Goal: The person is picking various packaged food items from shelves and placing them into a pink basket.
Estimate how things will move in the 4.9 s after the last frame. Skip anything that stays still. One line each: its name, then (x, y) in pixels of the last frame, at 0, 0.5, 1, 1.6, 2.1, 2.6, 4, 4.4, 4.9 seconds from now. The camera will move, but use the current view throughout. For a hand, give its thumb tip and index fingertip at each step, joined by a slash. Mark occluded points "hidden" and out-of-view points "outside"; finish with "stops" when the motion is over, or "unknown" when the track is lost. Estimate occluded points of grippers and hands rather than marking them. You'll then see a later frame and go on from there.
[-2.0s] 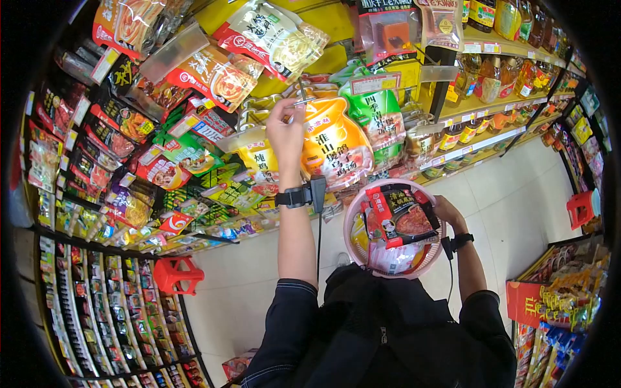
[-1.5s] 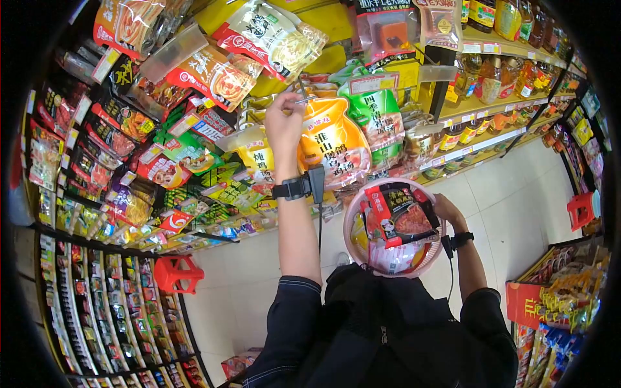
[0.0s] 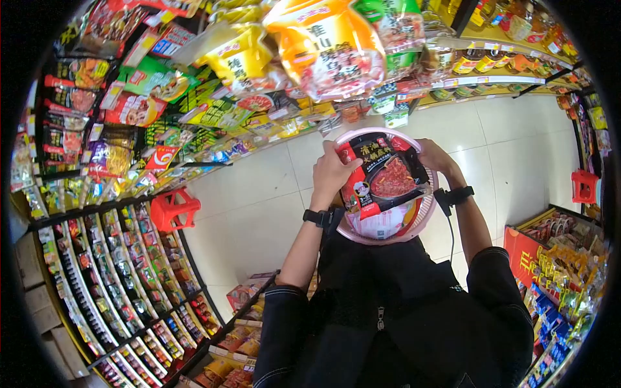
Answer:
pink plastic basket: (382, 186) (317, 212) (228, 214) (187, 190) (186, 170) (187, 170) (199, 165) (196, 175) (175, 200)
black and red spicy hotpot base packet: (381, 175) (288, 214) (216, 225) (116, 202) (60, 127) (60, 119) (64, 100) hidden hidden
black and red tomato hotpot base packet: hidden hidden hidden (189, 172) (187, 161) (187, 161) (200, 155) (197, 164) (160, 195)
small white and pink bag: (376, 223) hidden hidden (193, 219) (187, 204) (187, 202) (196, 198) (191, 209) (177, 231)
left hand: (359, 158)/(335, 147) (251, 213)/(242, 194) (180, 214)/(184, 206) (94, 198)/(94, 195) (38, 130)/(39, 121) (37, 121)/(36, 113) (40, 104)/(39, 102) (64, 136)/(48, 146) (158, 185)/(157, 173)
right hand: (412, 154)/(404, 147) (338, 178)/(330, 172) (233, 185)/(224, 178) (191, 160)/(186, 156) (200, 150)/(197, 141) (205, 148)/(201, 139) (220, 146)/(217, 139) (215, 156)/(212, 149) (183, 179)/(178, 172)

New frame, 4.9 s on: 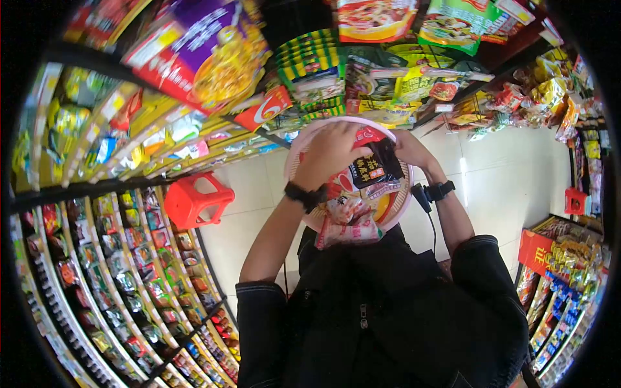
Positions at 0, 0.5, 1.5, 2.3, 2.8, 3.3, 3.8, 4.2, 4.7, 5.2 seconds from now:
pink plastic basket: (349, 178) (319, 224) (344, 166) (361, 144) (358, 145) (346, 167) (304, 209) (325, 219) (420, 208) (484, 198)
black and red tomato hotpot base packet: (361, 165) (290, 209) outside hidden hidden hidden hidden hidden hidden hidden
beige hotpot base packet with clear window: hidden (342, 220) (371, 164) (389, 144) (383, 149) (363, 161) (308, 214) (244, 263) (455, 239) (576, 170)
small white and pink bag: (349, 231) (311, 266) (335, 217) (352, 196) (344, 199) (334, 221) (306, 256) (312, 266) (387, 247) (459, 217)
cream and red dipping sauce packet: hidden hidden (326, 156) (349, 126) (347, 126) hidden hidden hidden hidden (492, 183)
left hand: (365, 146)/(359, 125) (274, 199)/(270, 174) unknown
right hand: (393, 148)/(378, 135) (355, 191)/(344, 178) (392, 141)/(383, 126) (411, 123)/(400, 111) (406, 124)/(400, 117) (387, 139)/(376, 125) (344, 182)/(335, 167) (350, 195)/(340, 181) (458, 208)/(458, 197) (504, 215)/(507, 206)

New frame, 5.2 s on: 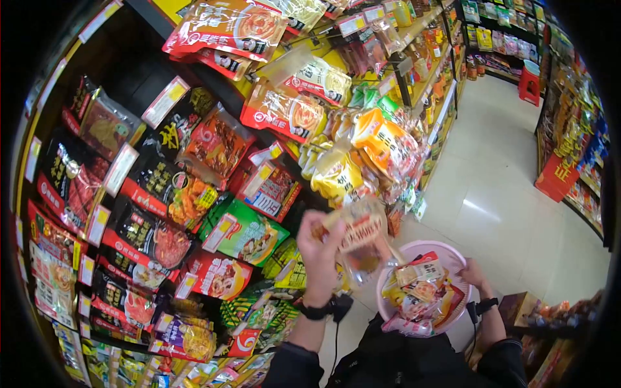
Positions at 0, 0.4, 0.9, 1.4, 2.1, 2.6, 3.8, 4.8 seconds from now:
pink plastic basket: (423, 288) (444, 230) (452, 192) (464, 183) (471, 175) (469, 174) (471, 179) (430, 270)
beige hotpot base packet with clear window: (363, 241) (338, 87) (377, 71) (413, 40) (396, 31) (392, 27) hidden hidden
small white and pink bag: (409, 327) (435, 267) (460, 226) (473, 216) (474, 207) (470, 205) (474, 210) (447, 297)
cream and red dipping sauce packet: (419, 270) (439, 213) (442, 181) (454, 173) (463, 164) (462, 163) (461, 167) (413, 266)
orange and red dipping sauce packet: (419, 294) (445, 232) (453, 198) (465, 185) (471, 177) (469, 176) (469, 180) (429, 272)
yellow chicken soup mix pouch: hidden hidden hidden hidden hidden hidden (472, 190) (434, 285)
dark red seasoning packet: hidden hidden hidden hidden hidden hidden (495, 180) (460, 252)
left hand: (341, 223)/(330, 219) (314, 65)/(306, 62) (355, 55)/(348, 59) (399, 22)/(392, 22) (380, 14)/(371, 12) (381, 13)/(372, 6) (415, 55)/(412, 40) (429, 308)/(431, 301)
right hand: (458, 273)/(455, 261) (475, 212)/(471, 204) (473, 167)/(466, 164) (480, 158)/(474, 157) (491, 156)/(484, 153) (491, 157)/(485, 154) (491, 159)/(484, 156) (441, 231)/(435, 230)

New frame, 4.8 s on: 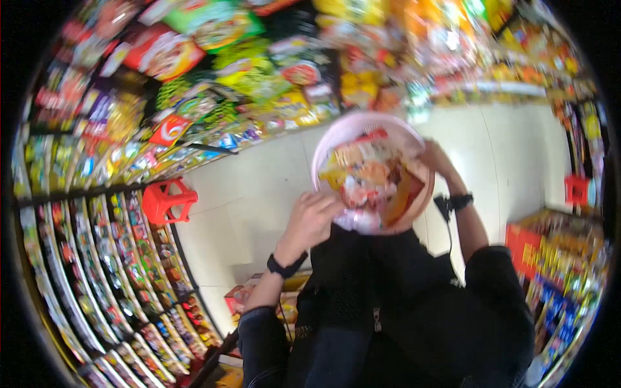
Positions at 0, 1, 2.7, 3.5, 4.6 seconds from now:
pink plastic basket: (373, 173) (176, 213) (143, 197) (138, 204) (215, 222)
small white and pink bag: (357, 219) (114, 222) hidden hidden hidden
cream and red dipping sauce packet: (362, 153) (168, 208) (142, 185) (130, 192) (175, 209)
orange and red dipping sauce packet: (371, 174) (177, 215) (144, 200) (137, 205) (211, 227)
yellow chicken soup mix pouch: (364, 189) (179, 227) (143, 208) (137, 215) (203, 224)
dark red seasoning packet: (412, 189) (186, 200) hidden (141, 219) (223, 255)
left hand: (333, 211)/(340, 206) (113, 234)/(115, 222) (90, 162)/(90, 159) (128, 196)/(128, 186) (167, 195)/(179, 195)
right hand: (415, 152)/(411, 145) (177, 183)/(173, 181) (142, 191)/(146, 182) (140, 198)/(142, 189) (239, 247)/(246, 235)

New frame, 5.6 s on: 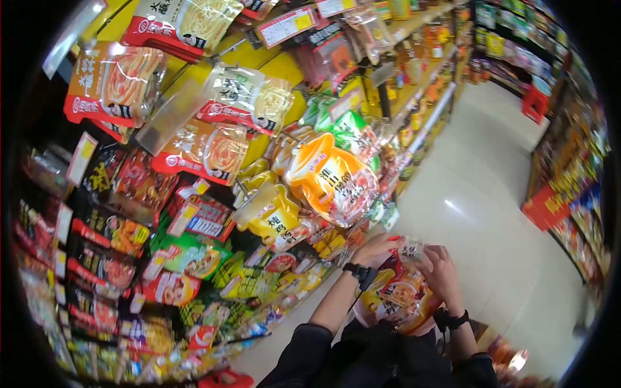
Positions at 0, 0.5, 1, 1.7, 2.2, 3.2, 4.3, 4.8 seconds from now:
pink plastic basket: (398, 291) (405, 266) (377, 285) (366, 295) (362, 297) (356, 298) (358, 302) (347, 310)
cream and red dipping sauce packet: (408, 250) (433, 188) (268, 115) (256, 102) (261, 102) hidden (257, 99) (257, 99)
orange and red dipping sauce packet: (401, 289) (404, 266) (371, 286) (363, 293) (360, 295) (358, 293) (350, 307) (297, 193)
yellow chicken soup mix pouch: (393, 303) (407, 282) (380, 301) (372, 309) (368, 312) (362, 314) (362, 320) (353, 323)
dark red seasoning packet: (384, 335) (436, 258) (401, 269) (391, 276) (385, 279) (381, 281) hidden (347, 301)
left hand: (404, 240)/(404, 244) (385, 245)/(386, 234) (341, 276)/(342, 272) (329, 288)/(331, 283) (327, 290)/(328, 287) (318, 285)/(323, 283) (301, 288)/(323, 293) (284, 299)/(309, 301)
right hand: (421, 263)/(428, 248) (433, 168)/(429, 170) (261, 83)/(260, 76) (234, 72)/(232, 59) (237, 73)/(235, 60) (347, 234)/(337, 231) (342, 288)/(340, 287) (254, 167)/(250, 167)

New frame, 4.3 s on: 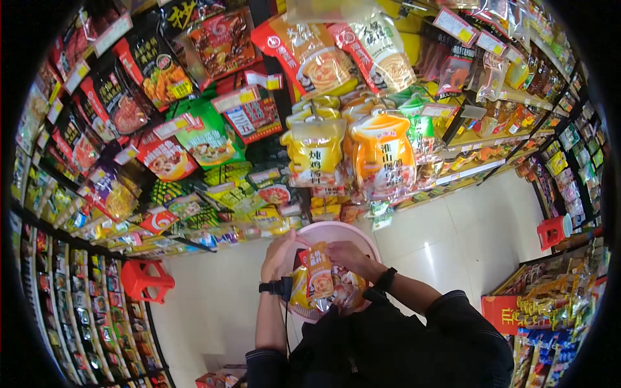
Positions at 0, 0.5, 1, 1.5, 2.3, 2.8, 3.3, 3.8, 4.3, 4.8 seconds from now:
pink plastic basket: (332, 272) (319, 272) (313, 270) (310, 271) (250, 292) (200, 282) (202, 265) (192, 269) (194, 260) (185, 251)
orange and red dipping sauce packet: (317, 272) (361, 146) (325, 67) (311, 57) (335, 64) (351, 70) (351, 70) (351, 70) (351, 70) hidden
yellow chicken soup mix pouch: (325, 289) (316, 288) (310, 286) (306, 286) (253, 310) (185, 246) (287, 187) (294, 167) (304, 165) (257, 173)
dark red seasoning packet: hidden (324, 264) (320, 264) (317, 264) (256, 285) (203, 287) (207, 269) (197, 272) (198, 264) (187, 255)
left hand: (292, 228)/(307, 245) (271, 229)/(291, 244) (266, 231)/(283, 244) (267, 236)/(280, 245) (210, 265)/(226, 270) (157, 266)/(177, 266) (166, 230)/(185, 239) (157, 237)/(175, 246) (162, 228)/(176, 236) (164, 226)/(173, 229)
right hand: (326, 251)/(324, 249) (366, 101)/(357, 99) (332, 15)/outside (318, 25)/(327, 17) (242, 301)/(245, 289) (193, 240)/(193, 236) (320, 158)/(327, 155) (331, 135)/(334, 131) (332, 134)/(344, 131) (243, 219)/(242, 211)

